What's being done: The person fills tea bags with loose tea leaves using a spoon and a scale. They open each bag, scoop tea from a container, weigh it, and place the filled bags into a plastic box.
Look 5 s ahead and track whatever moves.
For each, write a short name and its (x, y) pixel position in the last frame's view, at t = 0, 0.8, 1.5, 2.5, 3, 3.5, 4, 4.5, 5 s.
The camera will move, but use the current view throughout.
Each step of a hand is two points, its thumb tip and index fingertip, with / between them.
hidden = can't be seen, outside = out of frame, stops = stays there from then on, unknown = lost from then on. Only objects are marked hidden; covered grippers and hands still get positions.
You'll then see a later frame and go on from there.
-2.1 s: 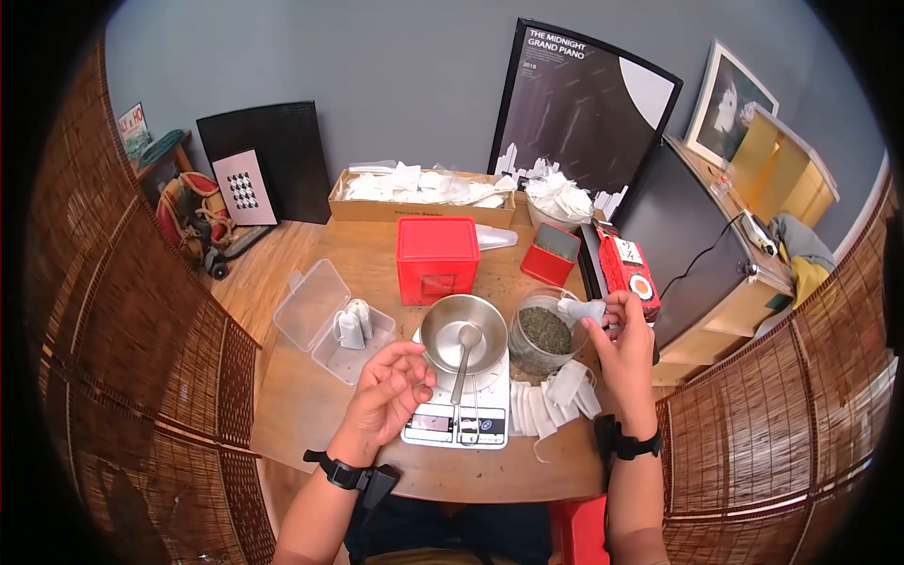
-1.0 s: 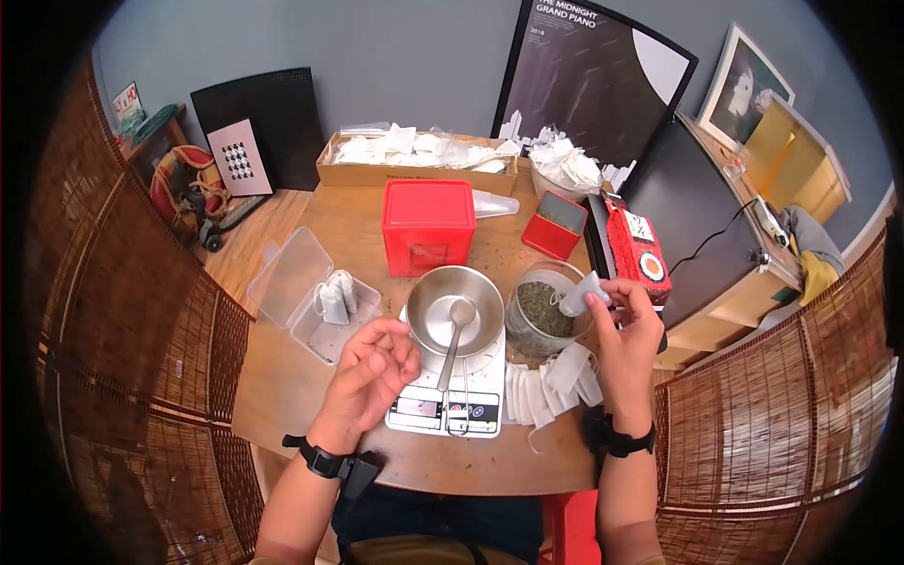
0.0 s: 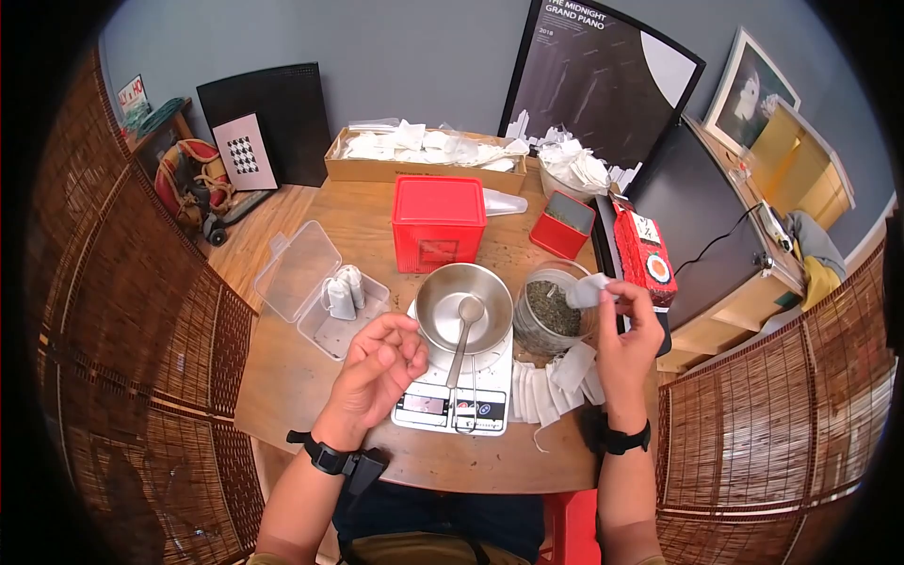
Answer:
white drawstring tea bag: (588, 291) (594, 290) (600, 285) (625, 340) (592, 358) (603, 375) stops
white drawstring tea bag: (339, 298) (339, 298) (339, 298) (339, 298) (339, 298) (339, 298) (339, 298) (339, 301) (401, 298)
left hand: (383, 351)/(411, 323) (383, 353)/(413, 325) (381, 348)/(408, 322) (379, 350)/(406, 326) (383, 347)/(410, 325) (376, 350)/(407, 325) (386, 343)/(408, 332) (362, 333)/(364, 363) (374, 329)/(369, 359)
right hand: (604, 295)/(611, 288) (615, 295)/(616, 291) (619, 292)/(622, 287) (633, 374)/(635, 372) (592, 378)/(600, 369) (601, 407)/(603, 389) (568, 390)/(581, 372) (355, 293)/(341, 292) (412, 306)/(405, 289)

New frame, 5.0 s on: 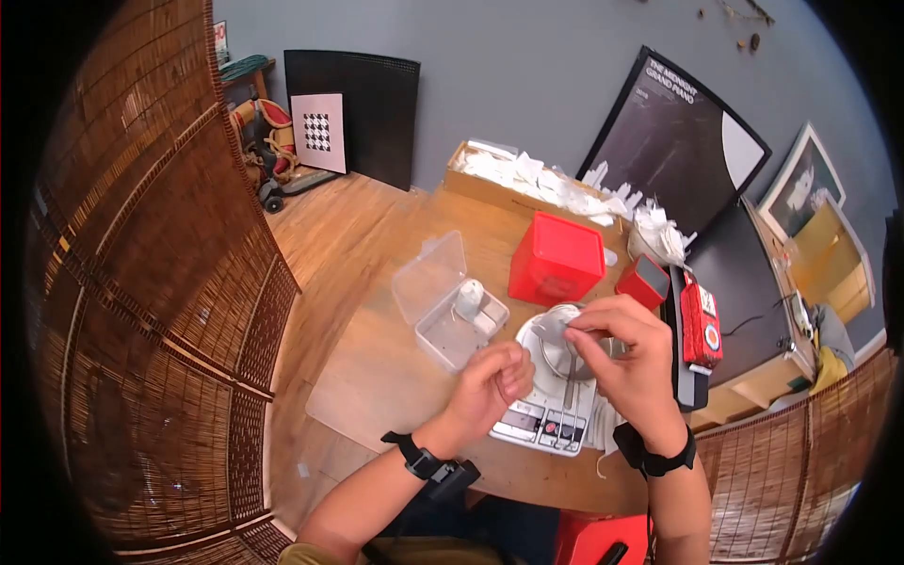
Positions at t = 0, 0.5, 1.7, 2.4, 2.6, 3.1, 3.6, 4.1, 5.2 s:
white drawstring tea bag: (555, 328) (550, 390) (547, 393) (547, 382) (550, 389) (554, 391) (547, 380) (579, 379) (679, 335)
left hand: (516, 349)/(503, 375) (540, 383)/(548, 374) (541, 380)/(543, 379) (543, 391)/(545, 371) (544, 392)/(546, 379) (542, 402)/(551, 373) (540, 396)/(558, 364) (542, 391)/(566, 357) (525, 366)/(553, 340)
right hand: (574, 338)/(575, 323) (573, 397)/(581, 387) (572, 405)/(582, 393) (569, 404)/(580, 396) (574, 405)/(585, 394) (577, 398)/(588, 391) (572, 404)/(593, 372) (577, 407)/(600, 385) (687, 340)/(696, 328)

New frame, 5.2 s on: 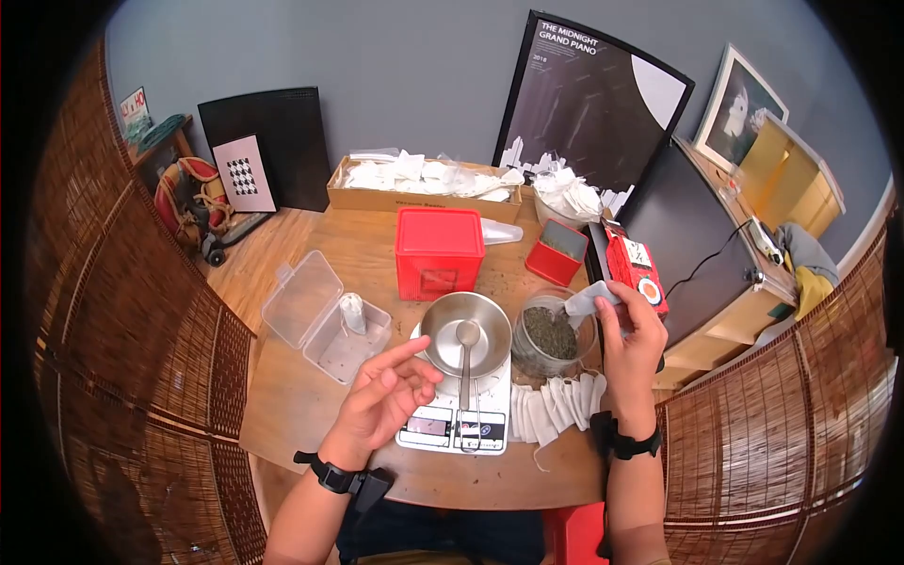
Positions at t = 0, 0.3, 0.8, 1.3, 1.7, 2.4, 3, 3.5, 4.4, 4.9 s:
white drawstring tea bag: (589, 299) (574, 312) (573, 318) (578, 313) (586, 306) (588, 308) (592, 327) (600, 393) hidden hidden
white drawstring tea bag: (353, 314) (353, 314) (353, 314) (353, 314) (353, 314) (353, 314) (353, 314) (353, 314) (337, 316) (330, 313)
left hand: (384, 372)/(425, 338) (385, 371)/(425, 338) (384, 370)/(423, 338) (383, 368)/(424, 338) (383, 368)/(424, 338) (386, 367)/(426, 339) (382, 365)/(422, 337) (387, 368)/(426, 341) (419, 361)/(427, 360) (419, 361)/(427, 360)
right hand: (598, 304)/(607, 287) (586, 311)/(595, 296) (594, 307)/(596, 303) (600, 307)/(602, 305) (606, 305)/(607, 303) (607, 312)/(608, 310) (613, 328)/(615, 328) (605, 424)/(605, 415) (383, 330)/(358, 309) (371, 321)/(353, 301)

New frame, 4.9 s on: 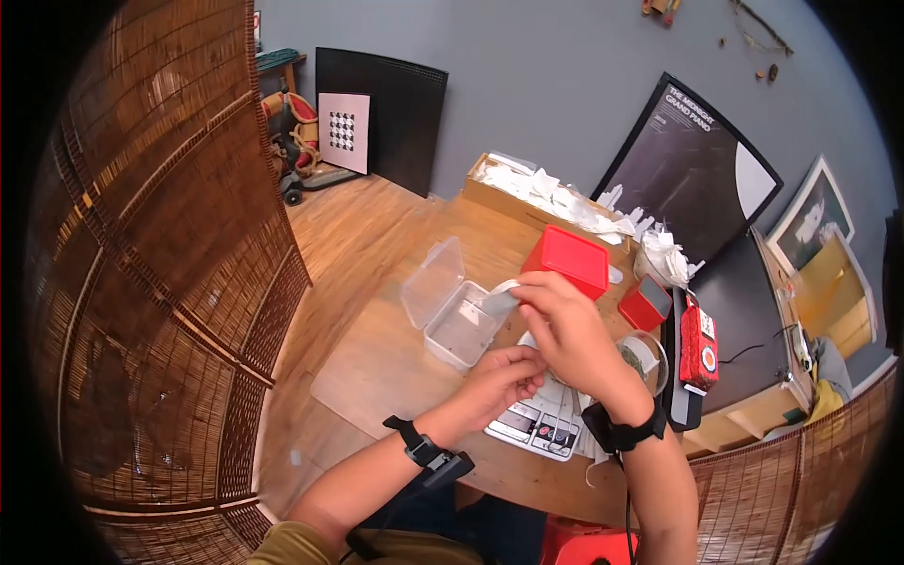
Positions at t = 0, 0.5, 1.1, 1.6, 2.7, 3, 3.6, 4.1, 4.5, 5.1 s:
white drawstring tea bag: (500, 298) (550, 377) (553, 387) (552, 388) (557, 397) (547, 393) (559, 388) (653, 366) (675, 366) (669, 363)
left hand: (538, 362)/(544, 363) (541, 363)/(547, 354) (544, 369)/(551, 363) (542, 383)/(543, 376) (548, 388)/(552, 382) (533, 384)/(537, 377) (535, 399)/(556, 367) (535, 399)/(558, 359) (531, 377)/(553, 353) (528, 372)/(552, 355)
right hand: (529, 316)/(516, 294) (565, 373)/(569, 359) (570, 388)/(577, 382) (568, 397)/(578, 392) (569, 401)/(578, 389) (572, 401)/(584, 396) (555, 409)/(581, 392) (640, 384)/(661, 378) (678, 373)/(693, 361) (682, 359)/(692, 355)

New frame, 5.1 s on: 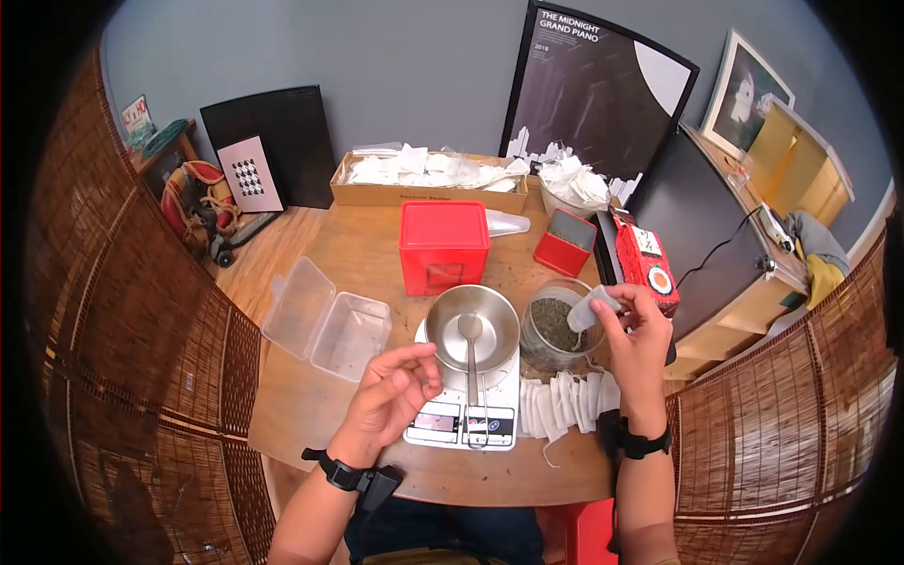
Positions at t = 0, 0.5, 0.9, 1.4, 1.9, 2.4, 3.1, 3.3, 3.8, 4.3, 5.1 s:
white drawstring tea bag: (590, 309) (584, 304) (580, 307) (582, 315) (585, 309) (581, 305) (585, 304) (586, 306) (585, 301) (591, 301) (610, 401)
right hand: (608, 299)/(621, 289) (595, 302)/(605, 294) (588, 304)/(596, 295) (598, 316)/(595, 290) (598, 313)/(605, 295) (597, 312)/(605, 305) (607, 304)/(610, 302) (606, 306)/(608, 304) (604, 300)/(604, 297) (607, 308)/(607, 306) (616, 440)/(616, 425)

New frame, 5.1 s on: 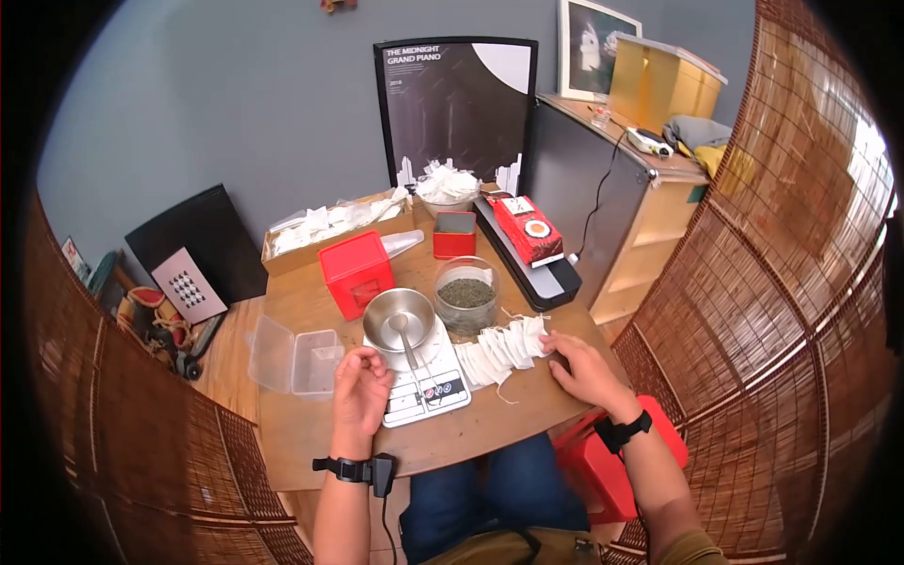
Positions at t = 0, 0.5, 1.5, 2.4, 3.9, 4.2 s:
left hand: (351, 356)/(369, 352) (346, 352)/(359, 374) (352, 349)/(355, 379) (363, 345)/(366, 370) stops
right hand: (557, 363)/(549, 351) (548, 374)/(541, 352) (548, 371)/(533, 327) (543, 373)/(529, 321) (542, 372)/(529, 314) (546, 373)/(537, 312)

